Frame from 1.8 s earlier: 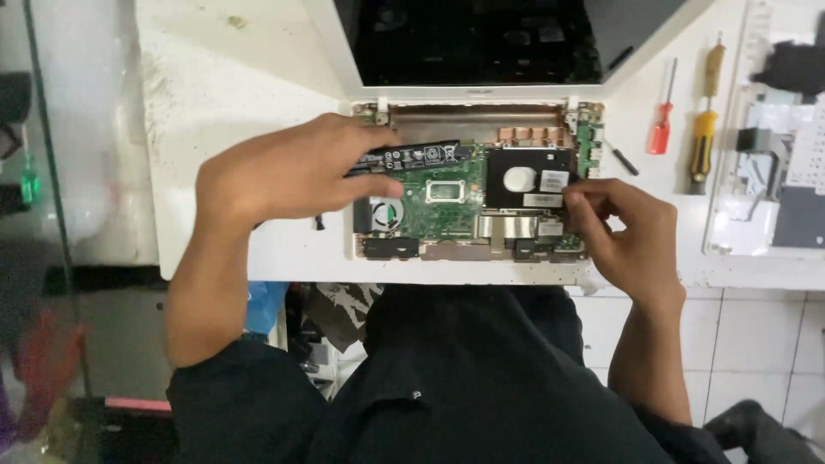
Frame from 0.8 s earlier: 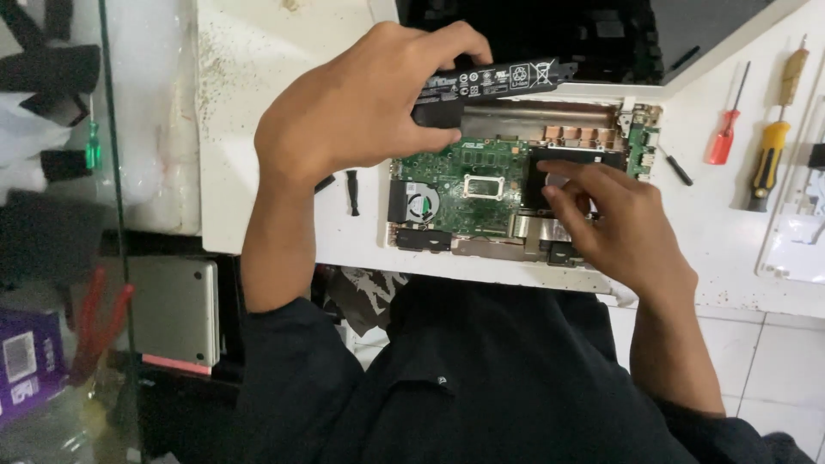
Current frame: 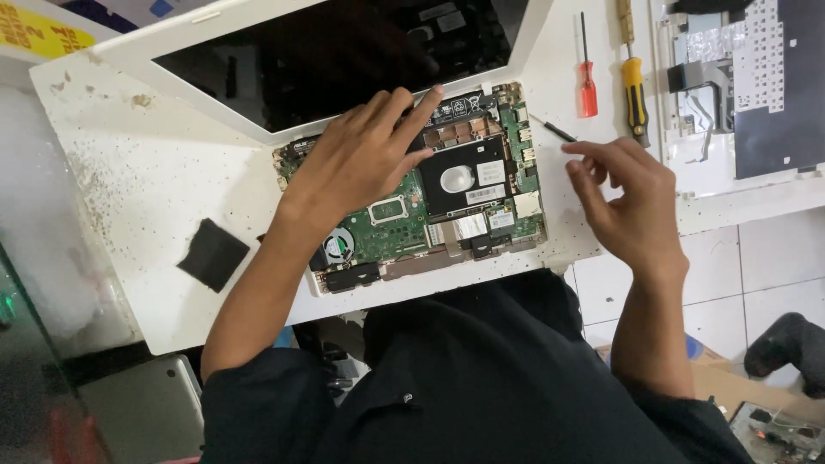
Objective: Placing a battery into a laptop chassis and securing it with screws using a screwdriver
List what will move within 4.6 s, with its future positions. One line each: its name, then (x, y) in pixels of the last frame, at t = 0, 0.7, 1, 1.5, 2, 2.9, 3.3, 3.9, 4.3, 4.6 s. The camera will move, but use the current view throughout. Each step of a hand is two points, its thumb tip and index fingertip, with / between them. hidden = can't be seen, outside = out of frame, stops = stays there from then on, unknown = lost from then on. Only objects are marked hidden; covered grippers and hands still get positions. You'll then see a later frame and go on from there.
left hand: (425, 151)/(435, 89) (415, 148)/(430, 93) (429, 148)/(439, 95) (427, 150)/(424, 102) (413, 150)/(421, 106) (346, 180)/(353, 122) (327, 173)/(334, 134) (325, 170)/(329, 138) (321, 165)/(322, 149) (323, 159)/(325, 150)
right hand: (569, 166)/(563, 151) (502, 142)/(482, 119) (507, 136)/(491, 122) (490, 123)/(485, 112) (463, 125)/(460, 97) (448, 104)/(449, 98) (449, 110)/(453, 93) (450, 111)/(452, 96) (466, 98)/(467, 95) (501, 91)/(498, 85)

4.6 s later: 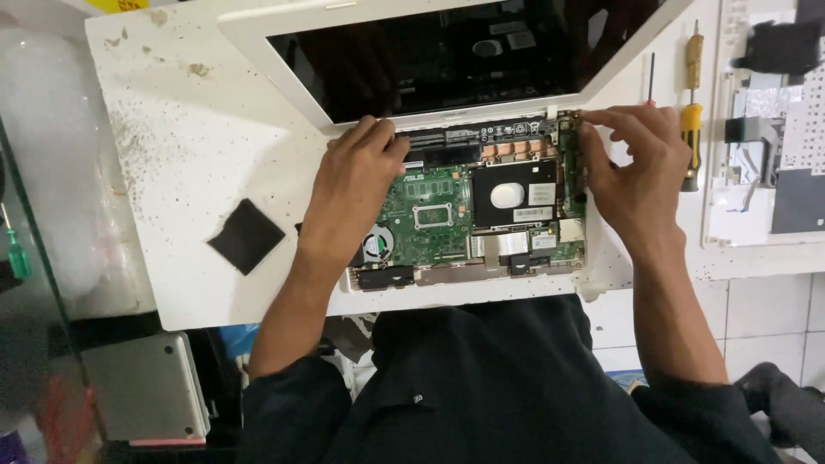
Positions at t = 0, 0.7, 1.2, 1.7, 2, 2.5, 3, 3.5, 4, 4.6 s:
yellow and black screwdriver: (691, 111) (691, 111) (691, 111) (691, 111) (691, 111) (691, 111) (698, 106) (700, 121) (594, 241) (550, 197)
left hand: (388, 162)/(394, 154) (345, 167)/(367, 155) (357, 157)/(345, 171) (357, 151)/(349, 170) (390, 202)/(404, 169) (407, 204)/(418, 174) (452, 179)/(426, 178) (517, 182)/(497, 178) (533, 199)/(546, 159) (432, 181)/(432, 172)
right hand: (583, 123)/(581, 117) (565, 157)/(547, 131) (562, 156)/(544, 138) (572, 156)/(544, 137) (535, 182)/(509, 151) (543, 178)/(517, 158) (692, 133)/(720, 116) (717, 153)/(724, 152) (645, 268)/(653, 247) (575, 229)/(605, 206)

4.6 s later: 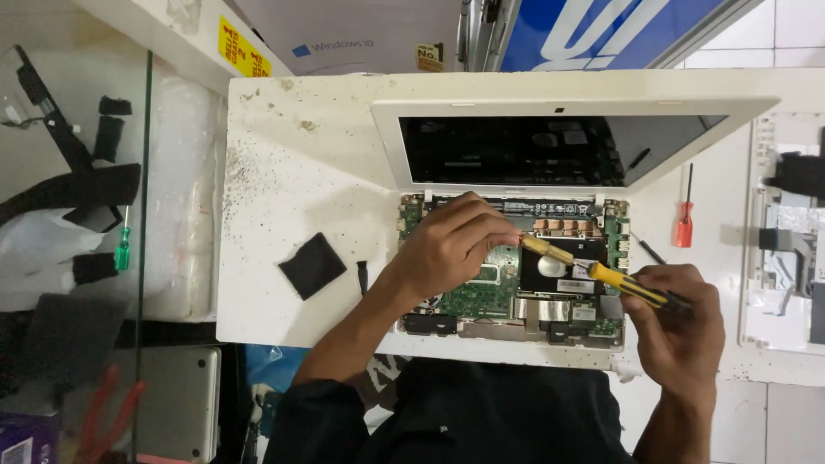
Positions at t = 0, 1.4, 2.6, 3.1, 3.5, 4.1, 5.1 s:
yellow and black screwdriver: (601, 272) (547, 250) (541, 256) (524, 242) (501, 228) (493, 238) (464, 192)
left hand: (512, 241)/(515, 233) (482, 232)/(474, 221) (478, 238)/(485, 229) (472, 232)/(481, 233) (480, 234)/(475, 232) (485, 234)/(479, 233) (482, 233)/(474, 222)
right hand: (628, 302)/(657, 286) (553, 252)/(565, 235) (544, 271)/(551, 247) (514, 257)/(530, 224) (504, 245)/(503, 226) (490, 256)/(508, 251) (474, 223)/(485, 182)

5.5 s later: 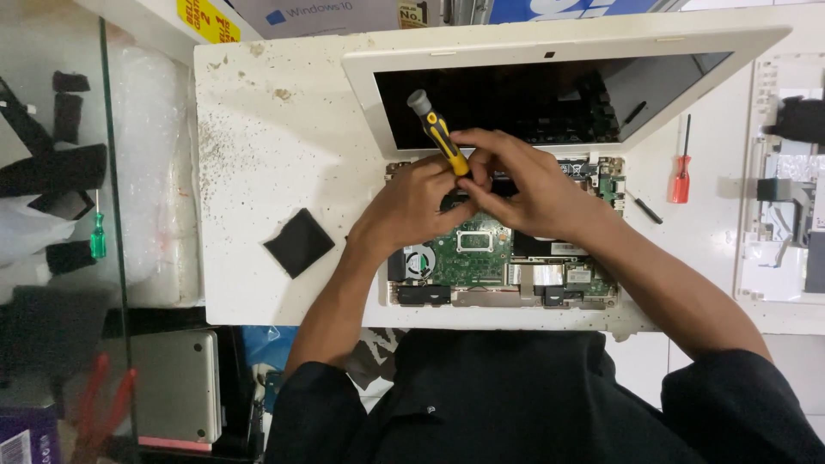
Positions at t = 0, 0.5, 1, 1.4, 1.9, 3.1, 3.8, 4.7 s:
yellow and black screwdriver: (450, 151) (480, 163) (479, 167) (480, 168) (480, 163) (489, 178) hidden hidden
left hand: (486, 205)/(468, 192) (485, 210)/(473, 185) (482, 204)/(476, 193) (482, 203)/(477, 192) (481, 202)/(478, 193) (475, 199)/(489, 193) (469, 196)/(475, 198) (453, 201)/(487, 177)
right hand: (463, 183)/(454, 133) (469, 183)/(467, 122) (470, 185)/(474, 139) (470, 187)/(470, 142) (463, 182)/(471, 128) (491, 192)/(491, 162) (524, 213)/(461, 205) (483, 193)/(496, 207)

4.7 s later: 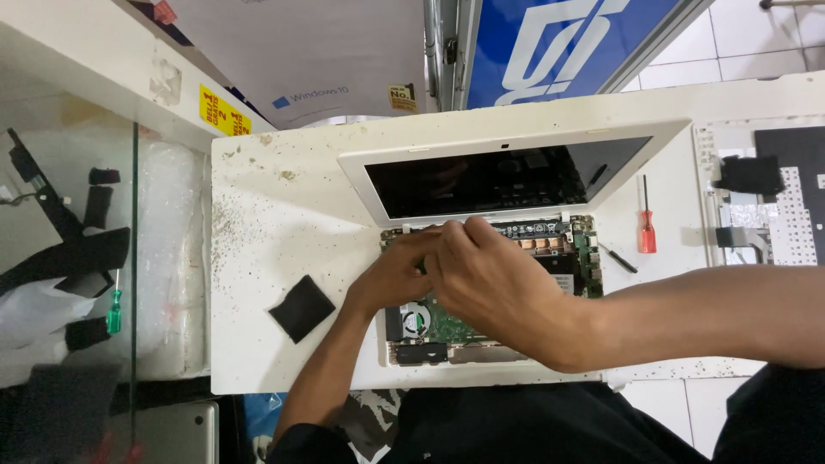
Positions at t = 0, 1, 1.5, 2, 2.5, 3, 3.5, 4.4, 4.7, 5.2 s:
left hand: (441, 266)/(470, 243) (431, 260)/(431, 267) (439, 264)/(444, 257) (438, 262)/(444, 257) (440, 261)/(446, 256) (438, 262)/(441, 257) (443, 268)/(444, 255) (445, 273)/(446, 255) (448, 269)/(450, 251) (447, 267)/(451, 250)
right hand: (465, 260)/(477, 271) (470, 281)/(440, 253) (468, 281)/(457, 268) (469, 277)/(467, 266) (473, 274)/(476, 274) (462, 277)/(459, 263) (458, 270)/(462, 264) (461, 281)/(469, 283) (464, 278)/(472, 280) (468, 274)/(474, 280)

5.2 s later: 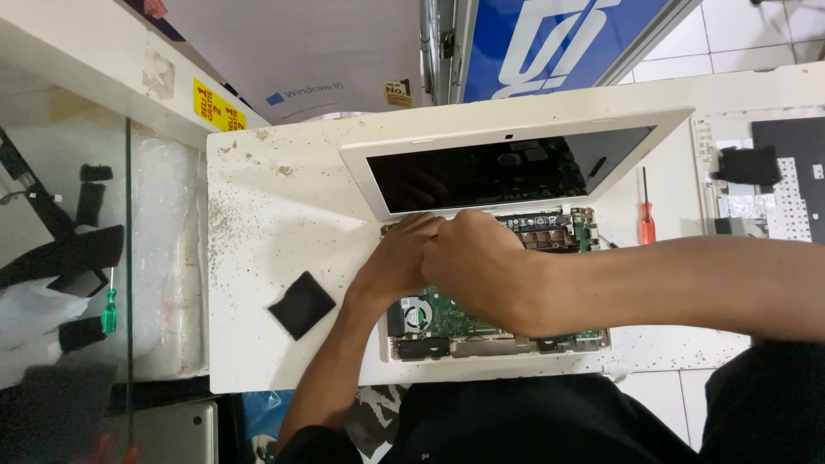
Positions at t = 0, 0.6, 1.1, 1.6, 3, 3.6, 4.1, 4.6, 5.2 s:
yellow and black screwdriver: hidden hidden hidden hidden hidden (585, 268) (576, 223) (561, 233) (697, 224)
left hand: (447, 260)/(451, 243) (447, 258)/(449, 244) (438, 262)/(444, 247) (444, 260)/(448, 247) (454, 261)/(451, 257) (469, 271)/(459, 261) (478, 279)/(468, 268) (465, 295)/(459, 258) (465, 257)/(465, 240)
right hand: (470, 265)/(475, 271) (463, 271)/(471, 273) (469, 270)/(475, 275) (478, 276)/(483, 279) (513, 277)/(508, 284) (590, 288)/(579, 256) (576, 239)/(569, 217) (571, 245)/(555, 225) (707, 246)/(667, 237)

